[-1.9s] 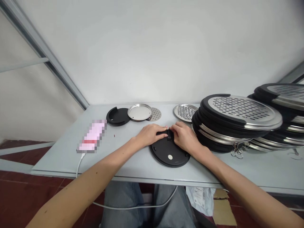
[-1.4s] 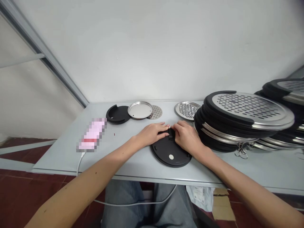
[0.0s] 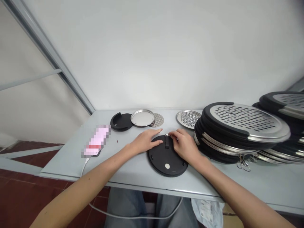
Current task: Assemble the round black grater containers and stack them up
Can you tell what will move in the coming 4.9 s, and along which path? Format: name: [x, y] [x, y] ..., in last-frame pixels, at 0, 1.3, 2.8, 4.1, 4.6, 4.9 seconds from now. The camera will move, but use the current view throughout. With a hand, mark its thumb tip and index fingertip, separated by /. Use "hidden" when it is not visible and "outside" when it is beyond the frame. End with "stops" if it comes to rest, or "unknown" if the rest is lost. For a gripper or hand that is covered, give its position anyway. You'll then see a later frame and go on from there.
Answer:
round black container with perforated steel lid: [168, 156] [150, 153] [158, 146] [154, 129] [150, 123] [152, 128]
left hand: [162, 142]/[164, 129] [153, 146]/[151, 128] [156, 131]/[156, 122] [150, 130]/[151, 122] [142, 132]/[155, 127] [143, 134]/[154, 129]
right hand: [173, 136]/[169, 136] [157, 138]/[158, 138] [161, 133]/[160, 126] [167, 124]/[165, 117] [164, 137]/[167, 116] [164, 135]/[158, 125]

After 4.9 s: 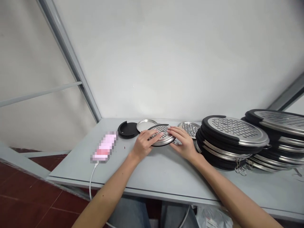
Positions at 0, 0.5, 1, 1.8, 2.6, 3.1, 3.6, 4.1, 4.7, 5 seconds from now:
round black container with perforated steel lid: [161, 135] [155, 131] [223, 105] [217, 112] [229, 124] [231, 125] [233, 126] [230, 125] [230, 121] [237, 122]
left hand: [152, 139]/[163, 135] [152, 137]/[154, 130] [149, 134]/[147, 125] [225, 128]/[206, 110] [234, 144]/[218, 118] [228, 140]/[224, 120] [234, 138]/[217, 113] [236, 144]/[198, 115] [240, 140]/[214, 116] [251, 148]/[217, 120]
right hand: [171, 141]/[166, 132] [166, 134]/[155, 130] [253, 113]/[236, 105] [248, 107]/[226, 99] [260, 117]/[232, 112] [232, 119]/[217, 113] [227, 120]/[210, 115] [236, 123]/[219, 119] [239, 131]/[224, 118] [243, 139]/[229, 127]

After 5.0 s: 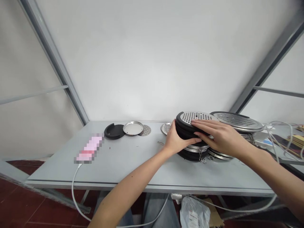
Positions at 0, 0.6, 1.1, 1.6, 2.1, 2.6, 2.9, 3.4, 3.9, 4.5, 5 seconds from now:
shallow round steel tray: [133, 128] [133, 128] [133, 128] [132, 128] [138, 131] [134, 126] [134, 127] [138, 141] [141, 145] stops
left hand: [202, 140]/[183, 120] [199, 146]/[182, 119] [144, 136]/[145, 133] [129, 136]/[132, 135] [137, 139]/[138, 134] [127, 131]/[129, 128] [126, 133]/[128, 130] [129, 147]/[131, 145] [133, 153]/[135, 150] [140, 135]/[143, 133] [136, 136]/[139, 133]
right hand: [198, 134]/[189, 125] [195, 136]/[190, 126] [167, 155]/[158, 144] [140, 139]/[138, 129] [143, 138]/[141, 137] [150, 132]/[151, 128] [145, 139]/[148, 134] [153, 134]/[152, 130] [150, 132]/[151, 133] [147, 134]/[149, 130] [153, 133]/[152, 128]

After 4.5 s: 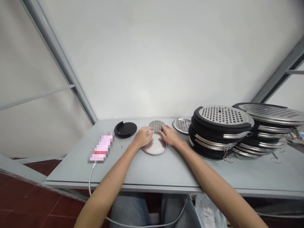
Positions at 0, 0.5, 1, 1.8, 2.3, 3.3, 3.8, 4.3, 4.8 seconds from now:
shallow round steel tray: [154, 144] [154, 143] [155, 144] [154, 143] [155, 141] [155, 138] stops
thin metal mesh disc: [157, 126] [158, 127] [157, 128] [158, 129] [162, 127] [153, 127] [155, 131] [156, 139] [156, 139]
left hand: [152, 132]/[154, 130] [148, 134]/[150, 131] [152, 139]/[152, 128] [152, 138]/[153, 132] [148, 134]/[151, 132] [152, 142]/[149, 137] [157, 148]/[148, 132] [154, 150]/[153, 132] [154, 145]/[154, 135]
right hand: [159, 131]/[160, 127] [165, 129]/[164, 125] [164, 131]/[163, 129] [164, 132]/[162, 133] [166, 129]/[164, 130] [161, 129]/[160, 129] [163, 133]/[162, 135] [163, 143]/[162, 145] [162, 144]/[159, 144]

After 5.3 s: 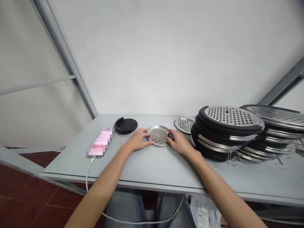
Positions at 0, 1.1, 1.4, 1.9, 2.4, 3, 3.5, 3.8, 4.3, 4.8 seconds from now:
right hand: [167, 137]/[167, 132] [165, 140]/[165, 129] [166, 137]/[164, 136] [165, 140]/[163, 141] stops

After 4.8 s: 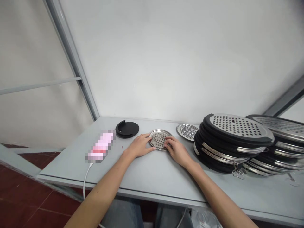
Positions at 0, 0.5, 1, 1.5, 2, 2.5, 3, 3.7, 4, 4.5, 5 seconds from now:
shallow round steel tray: [161, 140] [161, 139] [160, 140] [161, 139] [160, 139] [159, 147] [156, 140] [160, 145] stops
thin metal mesh disc: [160, 141] [160, 140] [160, 139] [161, 140] [160, 139] [159, 147] [157, 141] [160, 145] stops
left hand: [156, 149]/[154, 139] [156, 148]/[154, 139] [155, 149]/[154, 140] [155, 148]/[154, 140] [156, 147]/[155, 135] [158, 158]/[159, 136] [162, 151]/[154, 133] [157, 145]/[152, 134] [157, 146]/[152, 136] [157, 148]/[153, 137] [159, 159]/[153, 138]
right hand: [166, 145]/[164, 147] [167, 144]/[166, 145] [167, 143]/[165, 145] [171, 141]/[168, 138] [170, 143]/[170, 135] [171, 140]/[168, 136] [168, 141]/[166, 138] [170, 141]/[168, 136] [169, 140]/[167, 138] stops

